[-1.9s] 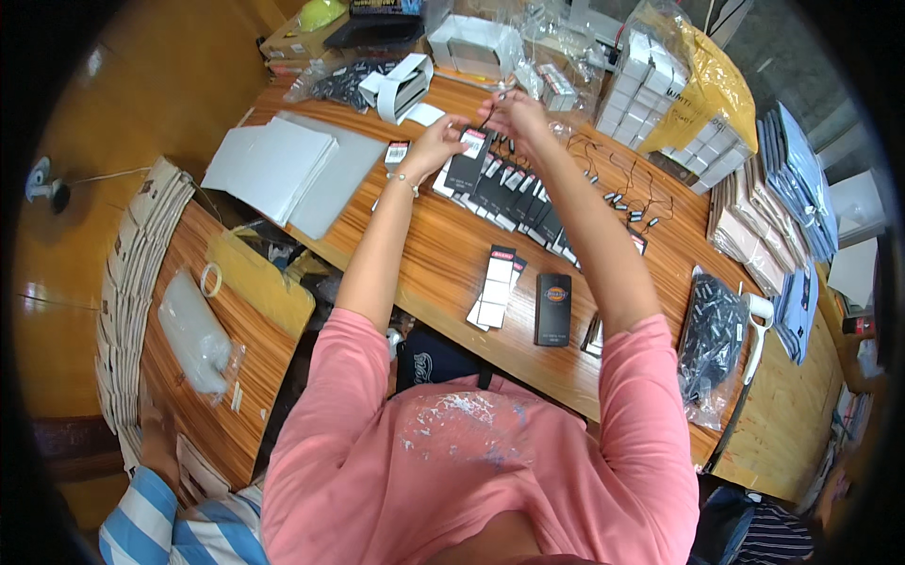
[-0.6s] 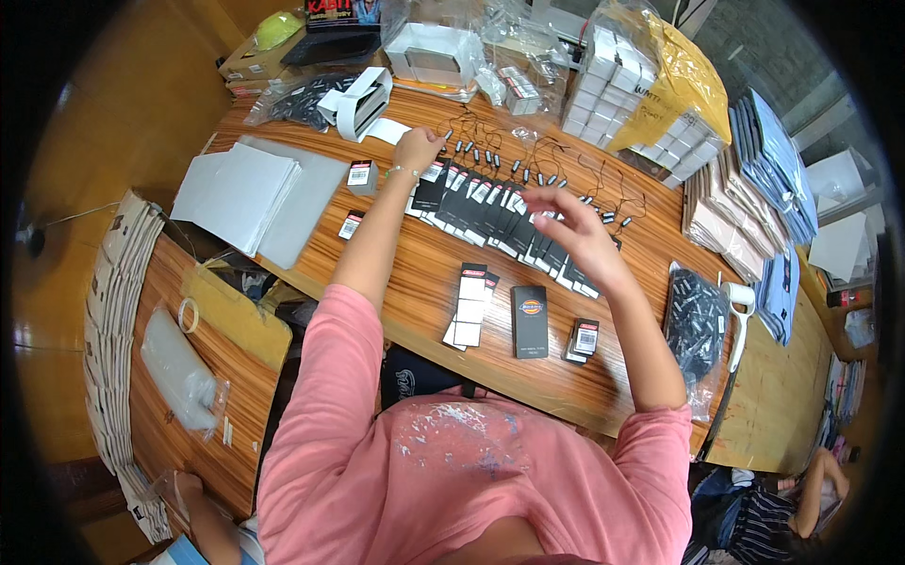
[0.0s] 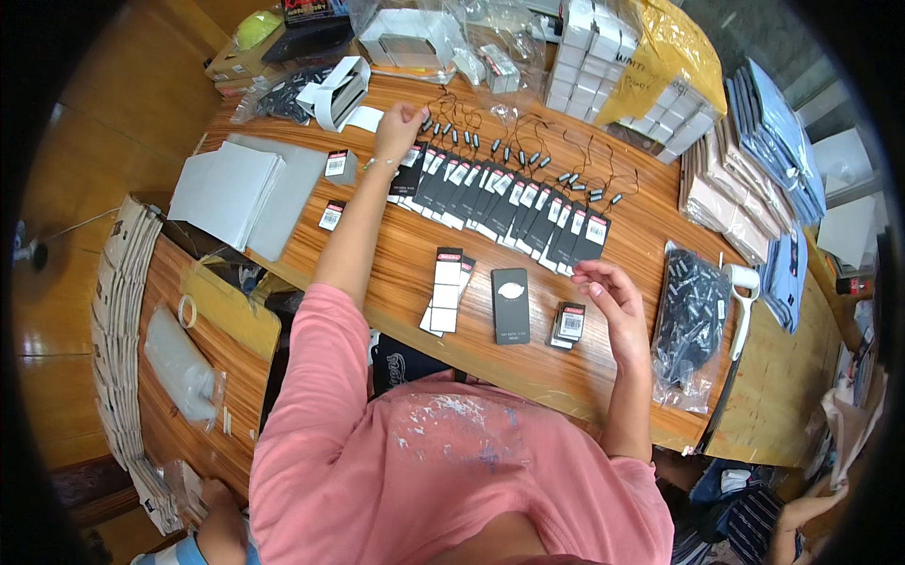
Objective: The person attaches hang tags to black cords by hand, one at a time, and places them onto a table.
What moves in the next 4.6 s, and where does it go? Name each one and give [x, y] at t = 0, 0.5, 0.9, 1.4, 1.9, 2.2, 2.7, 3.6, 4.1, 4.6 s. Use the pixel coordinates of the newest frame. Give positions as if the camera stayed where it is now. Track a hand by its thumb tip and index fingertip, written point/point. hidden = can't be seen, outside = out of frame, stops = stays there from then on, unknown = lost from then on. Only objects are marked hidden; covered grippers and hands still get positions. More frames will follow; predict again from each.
black logo hang tag: [511, 305] [511, 305] [511, 302] [517, 307] [529, 337] [530, 341] [514, 349] [593, 390] [576, 400] [552, 307]
small barcode tag: [570, 322] [569, 322] [572, 322] [542, 320] [527, 324] [528, 327] [513, 332] [600, 378] [582, 386] [556, 292]
black cord with plastic seal: hidden hidden hidden hidden hidden [670, 395] [693, 400] [653, 366] [642, 344] [689, 330]
left hand: [425, 114]/[411, 116] [512, 307]/[505, 266] [509, 298]/[504, 263] [523, 297]/[527, 280] [530, 320]/[537, 294] [526, 322]/[534, 298] [515, 329]/[525, 311] [591, 385]/[600, 381] [570, 393]/[582, 388] [539, 301]/[546, 291]
right hand: [588, 287]/[583, 269] [571, 331]/[582, 302] [577, 323]/[580, 310] [549, 319]/[556, 297] [668, 364]/[673, 359] [662, 403]/[669, 405] [692, 405]/[696, 398] [708, 384]/[701, 380] [702, 361]/[718, 333] [687, 333]/[678, 323]

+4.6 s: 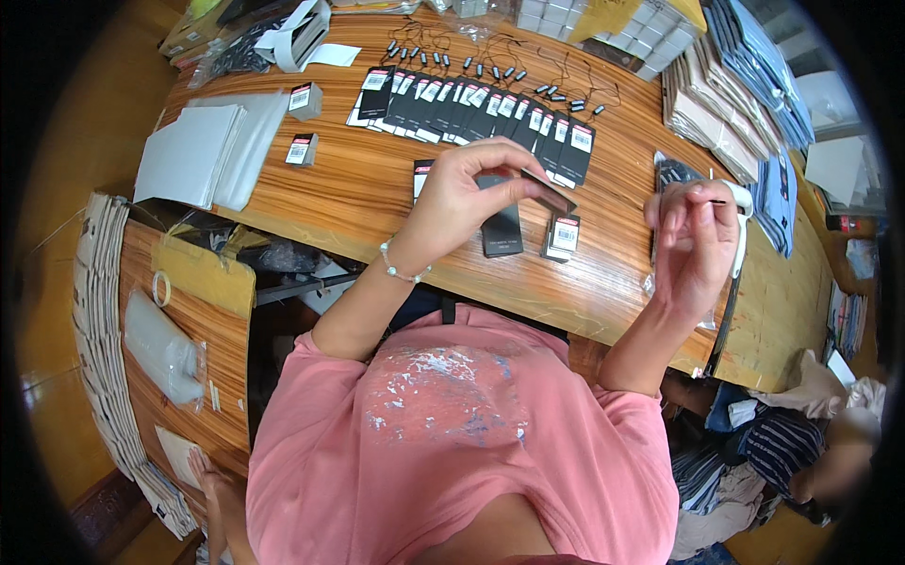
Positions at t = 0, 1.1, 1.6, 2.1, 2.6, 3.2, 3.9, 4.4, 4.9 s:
black logo hang tag: [547, 195] [527, 172] [532, 174] [531, 183] [551, 163] [554, 183] [555, 198] [572, 209] [516, 222]
small barcode tag: [549, 188] [540, 149] [547, 157] [550, 160] [555, 160] [558, 181] [560, 191] [547, 199] [531, 209]
black cord with plastic seal: [704, 202] [548, 164] [553, 167] [555, 171] [557, 173] [552, 197] [589, 176] [590, 192] [554, 206]
long white tag with black and red top: [423, 186] [423, 186] [423, 186] [423, 186] [423, 186] [423, 186] [423, 186] [426, 204] [426, 191]
left hand: [532, 191]/[539, 179] [529, 161]/[527, 140] [532, 170]/[534, 150] [535, 172]/[539, 151] [540, 177]/[544, 157] [537, 198]/[544, 176] [534, 197]/[546, 181] [431, 178]/[426, 135] [417, 164]/[409, 153]
right hand: [703, 207]/[692, 194] [551, 176]/[557, 181] [555, 182]/[562, 184] [560, 181]/[564, 185] [555, 176]/[551, 181] [558, 182]/[577, 168] [650, 144]/[630, 144] [661, 163]/[635, 152] [580, 173]/[571, 152]

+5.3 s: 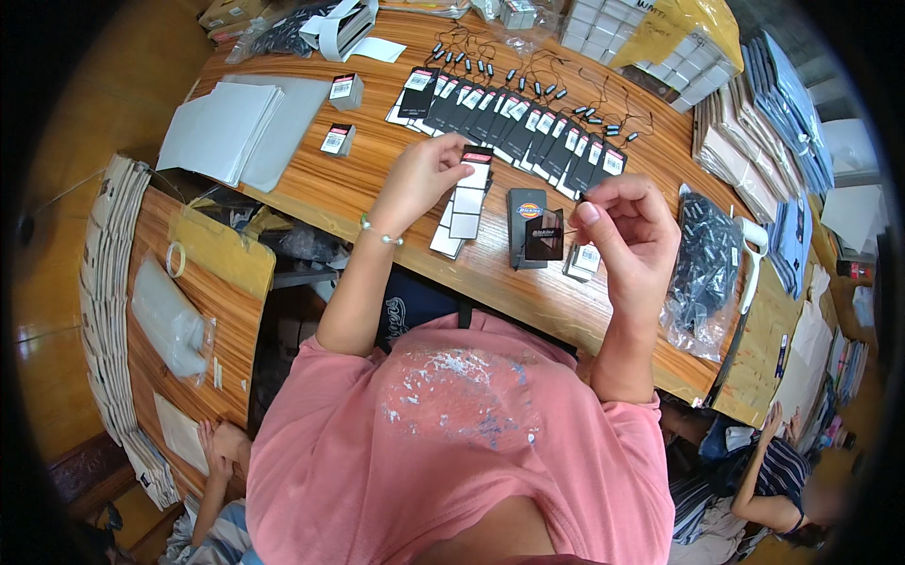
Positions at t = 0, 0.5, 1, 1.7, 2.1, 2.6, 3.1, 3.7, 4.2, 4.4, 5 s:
black logo hang tag: [543, 237] [535, 248] [574, 256] [569, 258] [564, 245] [557, 228] [566, 243] [556, 244] [563, 174] [575, 182] [568, 217]
small barcode tag: [553, 230] hidden hidden hidden hidden hidden [568, 231] [566, 229] [568, 172] hidden hidden
black cord with plastic seal: [573, 215] [553, 200] [585, 203] [585, 219] [593, 206] [605, 195] [632, 182] [639, 199] [634, 187] [606, 176] [570, 179]
long white tag with black and red top: [470, 195] [519, 208] [586, 189] [548, 158] [539, 134] [554, 187] [585, 201] [596, 209] [577, 175] [587, 180] [576, 227]
left hand: [470, 170]/[465, 156] [520, 191]/[515, 163] [559, 210]/[572, 192] [558, 200]/[585, 188] [561, 209]/[582, 202] [557, 203]/[574, 197] [570, 199]/[593, 178] [572, 214]/[568, 192] [561, 176]/[551, 159] [563, 177]/[556, 158] [554, 148]/[539, 123]
right hand: [580, 209]/[591, 199] [561, 205]/[564, 199] [593, 201]/[602, 191] [604, 200]/[587, 176] [611, 192]/[599, 193] [639, 176]/[628, 175] [686, 168]/[674, 160] [715, 180]/[708, 160] [697, 187]/[698, 161] [659, 183]/[660, 161] [613, 187]/[612, 172]

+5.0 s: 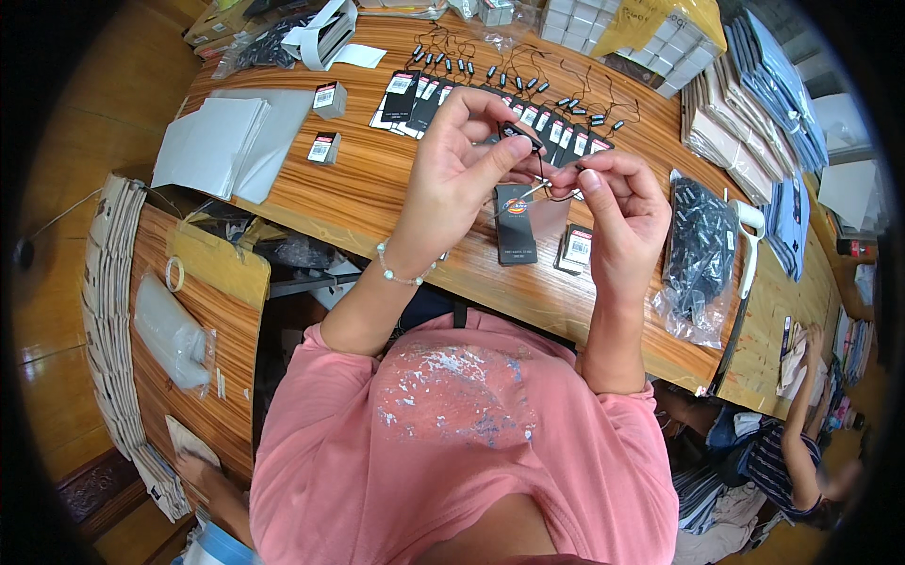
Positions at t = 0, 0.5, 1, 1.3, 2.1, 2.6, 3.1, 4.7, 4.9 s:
black logo hang tag: [544, 209] [521, 196] [527, 199] [517, 206] [505, 227] [515, 251] [524, 231] [526, 245] [539, 241]
black cord with plastic seal: [543, 169] [532, 155] [542, 168] [539, 175] [552, 197] [561, 217] [568, 206] [574, 215] [565, 197]
long white tag with black and red top: [549, 218] [526, 202] [532, 207] [520, 216] [507, 236] [517, 248] hidden [527, 249] [547, 244]
left hand: [524, 140]/[508, 117] [528, 147]/[518, 120] [529, 156]/[514, 136] [529, 163]/[514, 147] [536, 174]/[529, 162] [551, 196]/[540, 185] [554, 192]/[543, 172] [565, 212]/[563, 182] [561, 194]/[566, 164]
right hand: [588, 174]/[587, 160] [569, 175]/[581, 167] [561, 177]/[578, 170] [557, 181]/[575, 170] [574, 198]/[579, 178] [569, 227]/[579, 218] [583, 217]/[584, 202] [593, 225]/[593, 214] [595, 199]/[590, 181]

